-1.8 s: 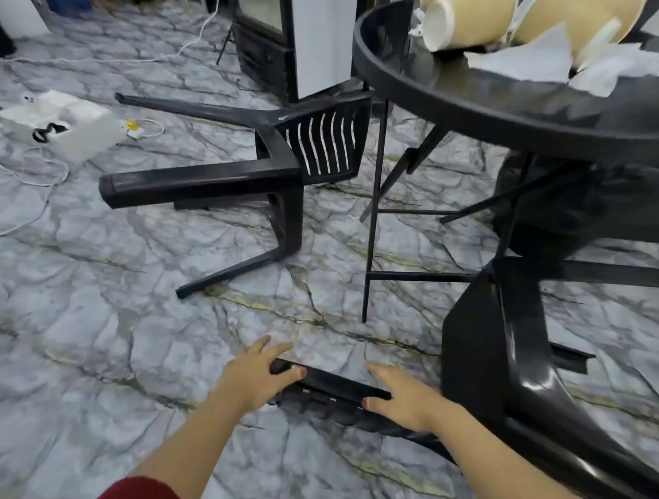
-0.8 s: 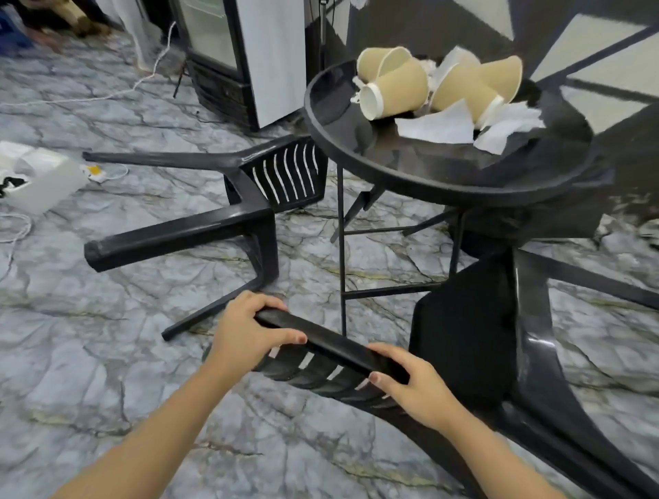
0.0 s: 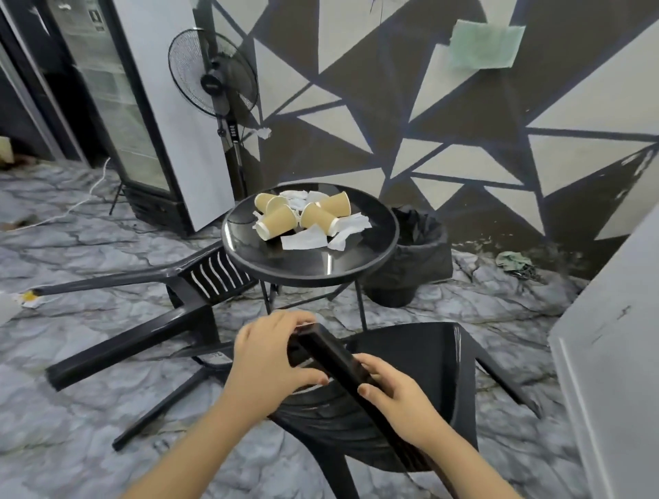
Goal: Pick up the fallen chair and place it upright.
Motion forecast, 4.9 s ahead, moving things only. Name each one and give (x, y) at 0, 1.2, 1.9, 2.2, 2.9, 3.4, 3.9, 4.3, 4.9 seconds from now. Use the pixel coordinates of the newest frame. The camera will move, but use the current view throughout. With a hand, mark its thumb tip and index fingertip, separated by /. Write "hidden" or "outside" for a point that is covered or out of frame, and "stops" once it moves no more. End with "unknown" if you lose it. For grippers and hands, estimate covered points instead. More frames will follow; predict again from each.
black plastic chair: (386, 396) outside outside outside (643, 466) outside (620, 373) (532, 337) (508, 285)
left hand: (332, 377)/(320, 327) outside/(577, 454) outside/(597, 461) (612, 497)/(596, 459) (607, 357)/(557, 341) (610, 319)/(571, 312) (558, 292)/(540, 285) (465, 284)/(443, 278) (448, 268)/(428, 267)
right hand: (360, 387)/(347, 359) outside outside outside outside outside outside (626, 270)/(608, 261) (550, 213)/(519, 214)

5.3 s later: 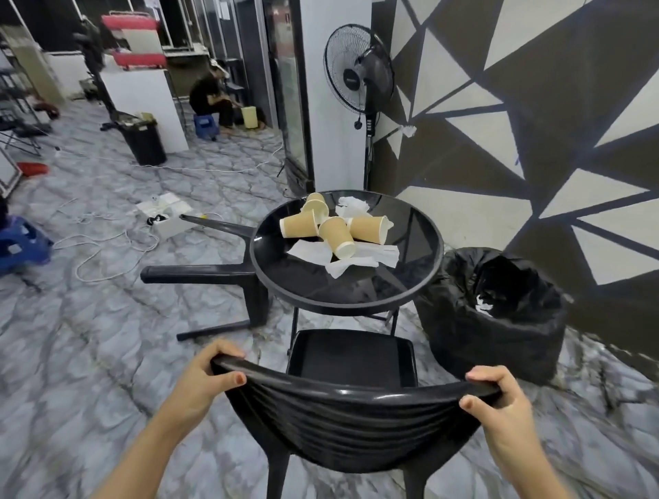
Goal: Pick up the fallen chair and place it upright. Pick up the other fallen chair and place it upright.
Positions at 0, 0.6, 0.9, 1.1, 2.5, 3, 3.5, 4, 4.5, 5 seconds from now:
black plastic chair: (350, 406) (326, 414) (317, 413) (321, 406) (365, 428) (360, 415) (355, 427) (363, 333) stops
left hand: (245, 386)/(241, 363) (236, 384)/(238, 355) (210, 400)/(217, 368) (228, 403)/(226, 377) (268, 416)/(259, 387) (263, 406)/(256, 377) (268, 407)/(264, 385) (166, 353)/(182, 356) outside outside
right hand: (458, 412)/(465, 385) (450, 438)/(454, 413) (427, 416)/(431, 393) (433, 384)/(438, 372) (487, 420)/(474, 390) (478, 409)/(467, 383) (489, 414)/(462, 382) (255, 350)/(258, 308) (1, 444)/(44, 376) outside/(38, 378)

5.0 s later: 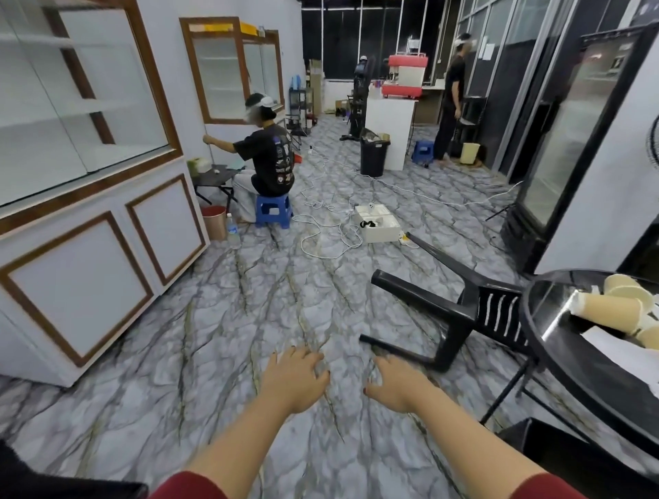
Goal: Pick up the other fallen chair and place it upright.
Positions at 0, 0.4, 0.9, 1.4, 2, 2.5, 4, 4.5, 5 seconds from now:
left hand: (328, 366)/(322, 350) (344, 314)/(337, 308) (323, 269)/(319, 271) (318, 228)/(316, 230) (357, 197)/(358, 199) (381, 182)/(384, 184) (475, 165)/(483, 169) (506, 179)/(515, 184) (534, 192)/(543, 202)
right hand: (358, 388)/(371, 355) (371, 328)/(381, 314) (343, 279)/(351, 272) (333, 234)/(343, 232) (366, 201)/(374, 204) (386, 186)/(395, 192) (478, 167)/(488, 174) (504, 182)/(514, 192) (524, 196)/(531, 207)

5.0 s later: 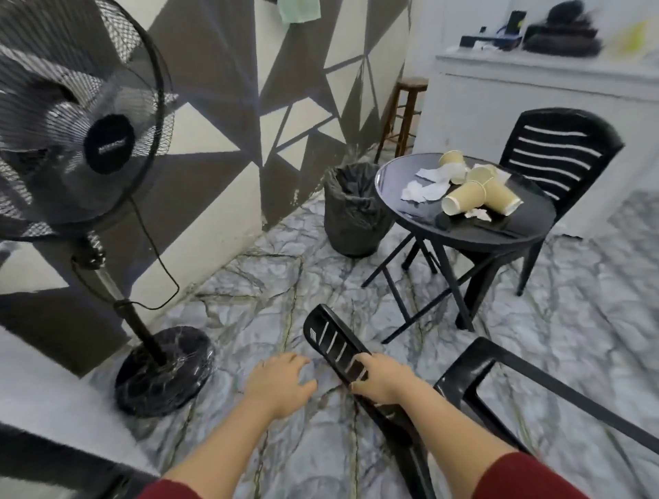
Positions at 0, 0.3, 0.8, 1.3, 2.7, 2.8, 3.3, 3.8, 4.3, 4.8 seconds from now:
black plastic chair: (448, 412) (448, 412) (448, 412) (434, 410) (517, 453) (537, 468) outside outside outside outside
left hand: (317, 377)/(311, 356) (340, 338)/(342, 325) (348, 329)/(353, 320) (337, 317)/(337, 313) (457, 371)/(442, 347) (488, 390)/(469, 361) outside outside outside unknown
right hand: (347, 384)/(356, 355) (365, 353)/(379, 342) (367, 345)/(377, 338) (351, 345)/(357, 331) (453, 377)/(452, 356) (481, 397)/(477, 372) outside outside unknown

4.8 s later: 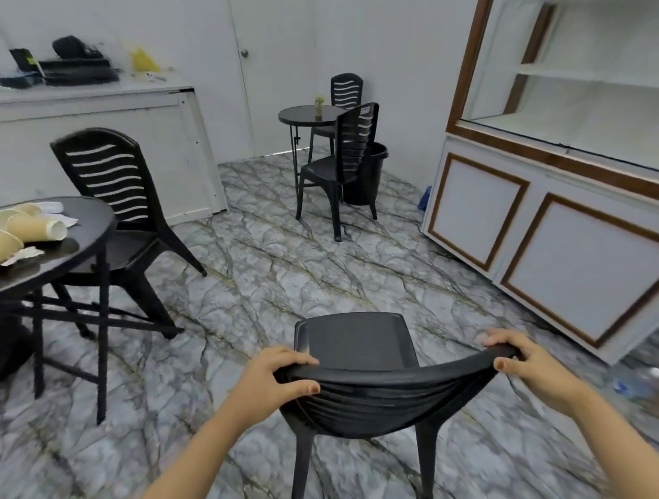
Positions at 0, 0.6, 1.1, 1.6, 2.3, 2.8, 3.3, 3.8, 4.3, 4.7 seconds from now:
black plastic chair: (362, 386) (372, 373) (358, 365) (240, 374) outside outside outside outside outside outside
left hand: (319, 393)/(320, 361) (310, 360)/(301, 343) (280, 324)/(262, 317) (101, 339)/(97, 341) outside outside outside outside outside outside
right hand: (493, 379)/(475, 350) (467, 346)/(477, 330) (452, 311)/(449, 298) (302, 272)/(319, 263) outside/(10, 303) outside outside outside outside outside

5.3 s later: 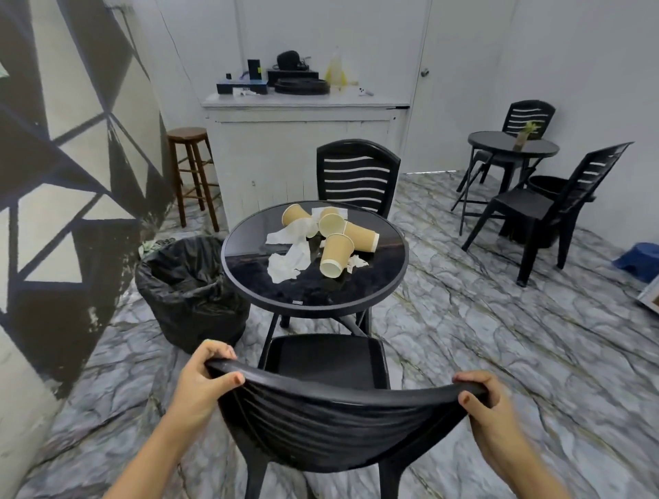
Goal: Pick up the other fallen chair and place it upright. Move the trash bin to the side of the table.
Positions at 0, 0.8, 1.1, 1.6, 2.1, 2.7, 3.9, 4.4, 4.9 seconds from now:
black plastic chair: (329, 412) (313, 409) (311, 397) (301, 404) (300, 400) (301, 403) (270, 328) stops
left hand: (243, 385)/(230, 366) (196, 393)/(194, 365) (198, 356)/(195, 334) (167, 374)/(169, 352) (152, 367)/(164, 348) (153, 367)/(167, 346) (35, 371)/(22, 358) (52, 337)/(43, 330) (87, 312)/(83, 307)
right hand: (444, 391)/(457, 383) (394, 409)/(402, 389) (380, 412)/(397, 391) (352, 408)/(368, 388) (343, 409)/(361, 390) (338, 410)/(360, 388) (99, 351)/(111, 328) (104, 325)/(112, 309) (118, 303)/(128, 290)

